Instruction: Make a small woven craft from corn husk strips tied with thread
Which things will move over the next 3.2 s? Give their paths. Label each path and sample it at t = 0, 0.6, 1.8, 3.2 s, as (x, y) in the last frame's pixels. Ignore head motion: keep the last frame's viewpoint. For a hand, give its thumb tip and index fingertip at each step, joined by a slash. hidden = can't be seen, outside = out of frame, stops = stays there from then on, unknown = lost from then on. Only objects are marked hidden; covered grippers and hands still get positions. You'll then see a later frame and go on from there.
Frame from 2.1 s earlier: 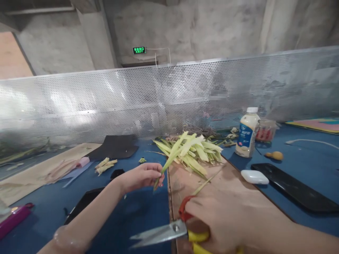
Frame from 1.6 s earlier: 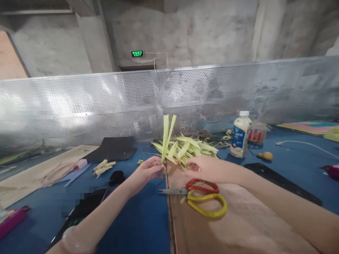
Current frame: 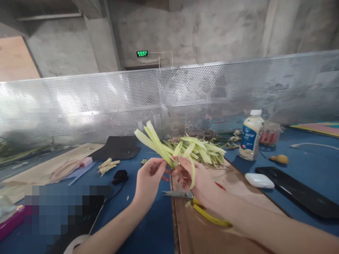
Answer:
tied bunch of corn husk strips: (168, 158) (165, 162) (167, 167) (173, 163)
left hand: (167, 163)/(166, 164) (158, 159)/(158, 161) (163, 164)/(164, 165) (170, 164)/(170, 163)
right hand: (180, 157)/(174, 159) (186, 172)/(172, 174) (170, 180)/(171, 166) (177, 164)/(179, 181)

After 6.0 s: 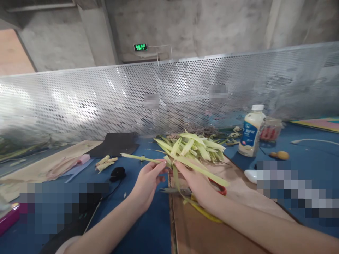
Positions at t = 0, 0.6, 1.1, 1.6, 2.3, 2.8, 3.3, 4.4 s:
right hand: (178, 163)/(175, 163) (176, 160)/(175, 166) (177, 158)/(176, 164) (176, 160)/(175, 163) (171, 175)/(171, 167) (173, 171)/(166, 168) (181, 157)/(174, 161) (177, 157)/(177, 171)

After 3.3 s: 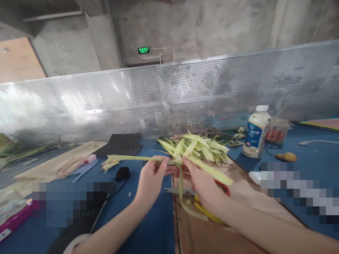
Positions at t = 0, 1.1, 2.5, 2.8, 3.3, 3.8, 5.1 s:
tied bunch of corn husk strips: (177, 162) (177, 163) (178, 164) (177, 165) (177, 164) (177, 163) (173, 154)
left hand: (168, 159)/(168, 160) (175, 165)/(174, 166) (174, 164)/(173, 166) (176, 164)/(173, 167) (173, 163)/(171, 163) (174, 166)/(171, 161) (182, 174)/(175, 151)
right hand: (184, 158)/(177, 161) (181, 158)/(180, 171) (178, 162)/(179, 169) (181, 159)/(179, 166) (180, 160)/(179, 167) (181, 158)/(177, 163) (182, 152)/(174, 153)

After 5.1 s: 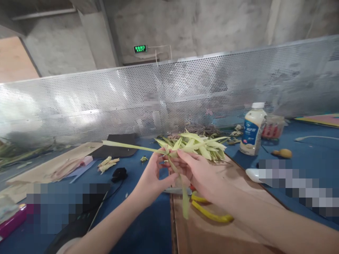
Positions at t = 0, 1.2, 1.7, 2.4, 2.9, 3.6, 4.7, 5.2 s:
tied bunch of corn husk strips: (169, 153) (171, 152) (171, 153) (171, 161) (170, 162) (174, 164) stops
left hand: (178, 174)/(171, 150) (169, 161)/(170, 152) (172, 165)/(171, 152) (166, 159)/(168, 159) (163, 163)/(168, 154) (166, 165)/(176, 159) (170, 166)/(167, 167) (178, 173)/(179, 166)

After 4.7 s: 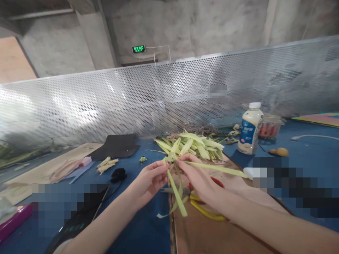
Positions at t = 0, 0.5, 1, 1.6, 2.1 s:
left hand: (168, 166)/(166, 167) (176, 173)/(177, 166) (172, 169)/(171, 168) (171, 167)/(171, 167) (170, 165)/(169, 166)
right hand: (179, 161)/(181, 163) (178, 161)/(181, 164) (177, 161)/(181, 165) (176, 161)/(177, 164) (174, 161)/(172, 164)

